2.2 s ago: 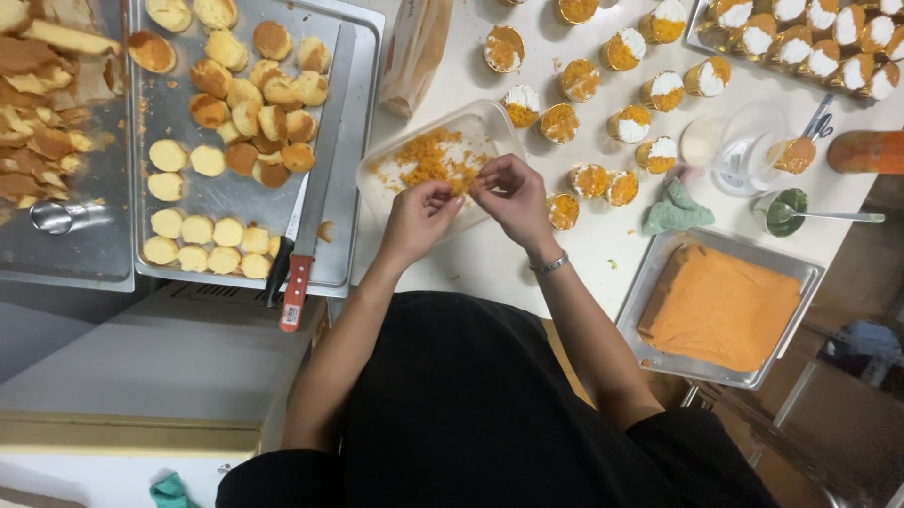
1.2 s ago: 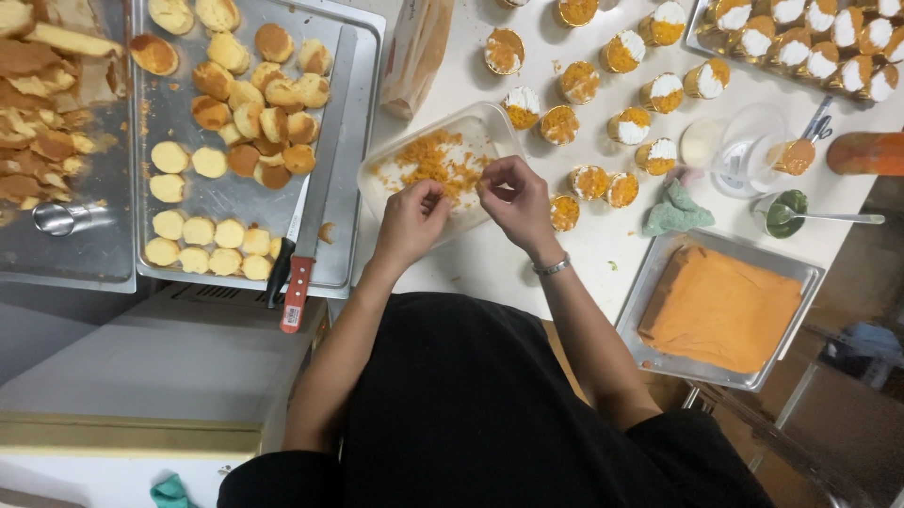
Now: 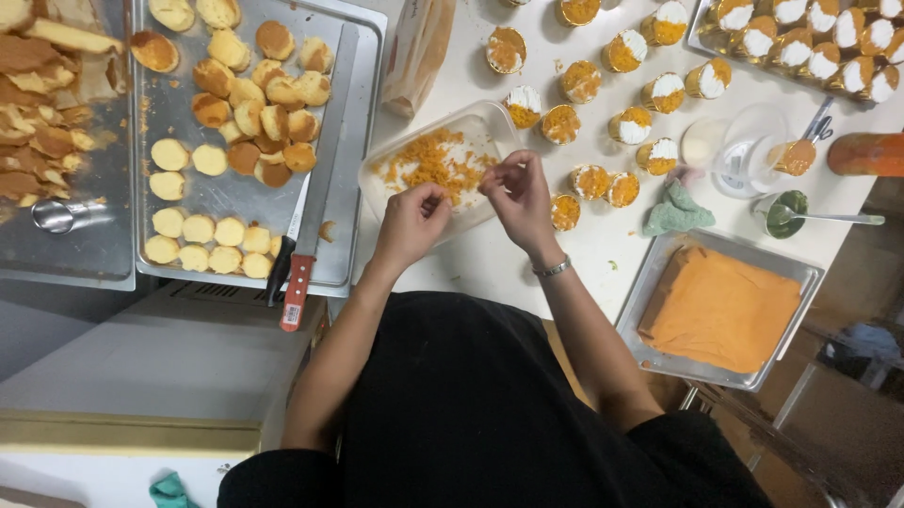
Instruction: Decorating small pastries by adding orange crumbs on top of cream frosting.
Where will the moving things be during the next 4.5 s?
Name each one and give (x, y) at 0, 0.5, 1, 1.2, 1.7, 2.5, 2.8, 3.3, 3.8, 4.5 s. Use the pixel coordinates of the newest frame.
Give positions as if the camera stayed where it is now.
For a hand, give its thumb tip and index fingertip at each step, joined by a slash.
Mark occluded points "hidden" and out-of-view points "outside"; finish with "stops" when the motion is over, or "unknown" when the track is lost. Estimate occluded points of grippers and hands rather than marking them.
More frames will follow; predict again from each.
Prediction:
clump of orange crumbs: (444, 195) (445, 196) (428, 194) (456, 196) (449, 177) (451, 178) (462, 184) (466, 185) (446, 183) (463, 185)
right hand: (487, 183)/(502, 165) (480, 190)/(488, 177) (484, 185)/(488, 173) (461, 202)/(465, 187) (469, 176)/(467, 162) (481, 175)/(495, 151) (469, 187)/(482, 164) (476, 185)/(494, 158) stops

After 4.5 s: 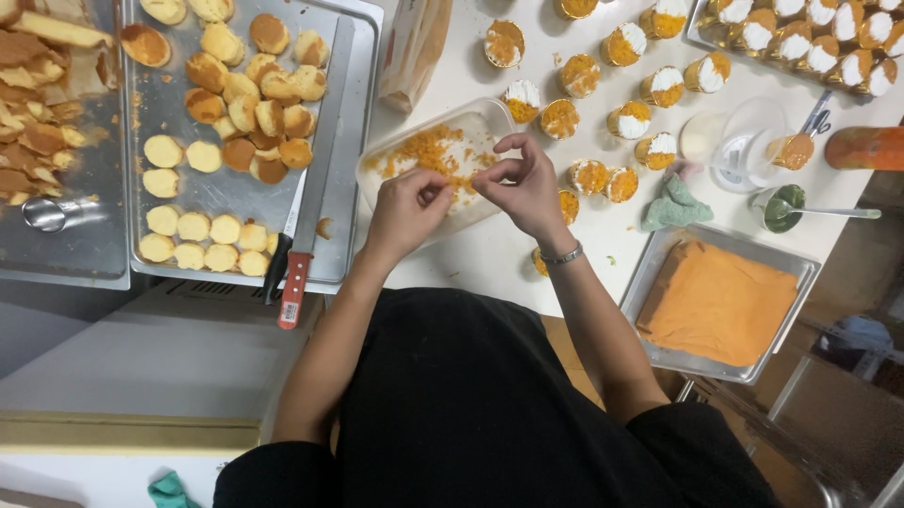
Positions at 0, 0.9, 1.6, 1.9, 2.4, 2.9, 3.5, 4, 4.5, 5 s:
clump of orange crumbs: (460, 181) (442, 182) (445, 189) (455, 192) (455, 190) (465, 183) stops
right hand: (480, 182)/(498, 152) (485, 177)/(507, 151) (479, 180)/(493, 154) (463, 192)/(472, 164) (462, 193)/(473, 165) (474, 187)/(488, 160) (482, 185)/(494, 159) (487, 188)/(502, 161) (482, 189)/(492, 161) (473, 190)/(487, 161)

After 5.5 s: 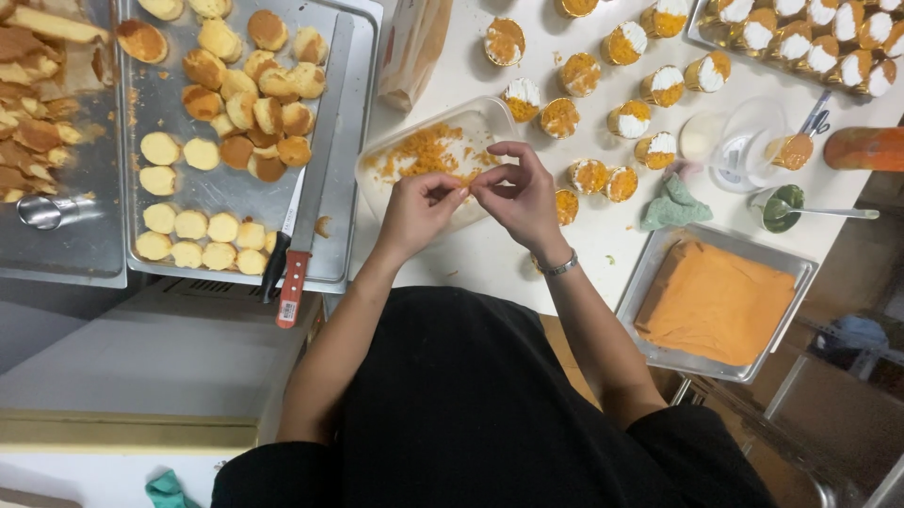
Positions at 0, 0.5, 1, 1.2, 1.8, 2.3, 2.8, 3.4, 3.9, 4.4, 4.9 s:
clump of orange crumbs: (468, 185) (467, 184) (462, 190) (465, 191) (457, 189) (454, 188) (457, 183) (470, 171) (468, 169) (468, 167) (479, 164)
left hand: (465, 193)/(464, 190) (463, 193)/(460, 190) (463, 197)/(460, 194) (463, 197)/(461, 192) (459, 193)/(456, 191) (453, 192)/(450, 188) (458, 189)/(456, 183) (471, 177)/(472, 173) (468, 176)/(468, 171) (469, 173)/(470, 169) (475, 172)/(473, 168)
right hand: (476, 188)/(491, 152) (483, 183)/(504, 150) (484, 186)/(504, 151) (473, 194)/(489, 157) (503, 161)/(525, 131) (530, 90)/(540, 68) (542, 95)/(550, 77) (504, 165)/(520, 134) (540, 100)/(556, 76) (535, 112)/(545, 87) (491, 166)/(502, 139)

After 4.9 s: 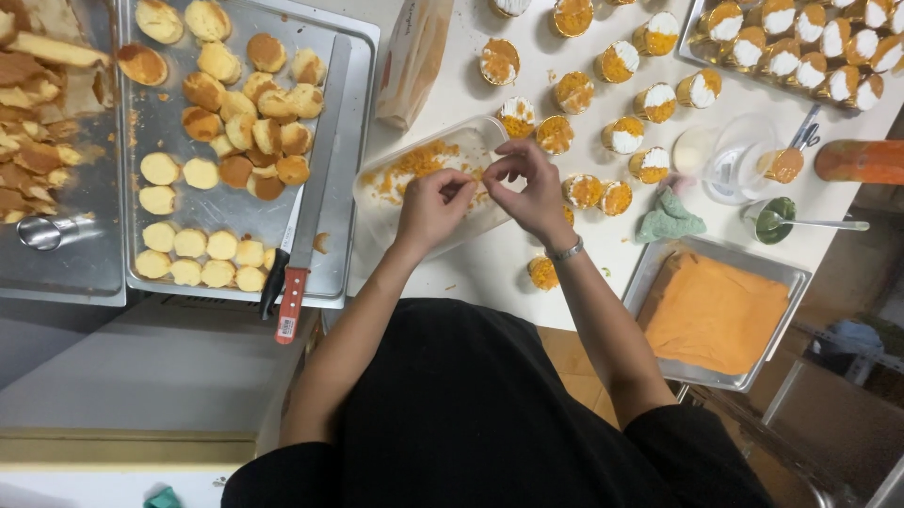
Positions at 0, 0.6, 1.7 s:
left hand: (473, 186)/(471, 182) (468, 168)/(465, 165) (479, 175)/(475, 173)
right hand: (489, 180)/(499, 154) (513, 110)/(517, 90) (498, 170)/(514, 137)

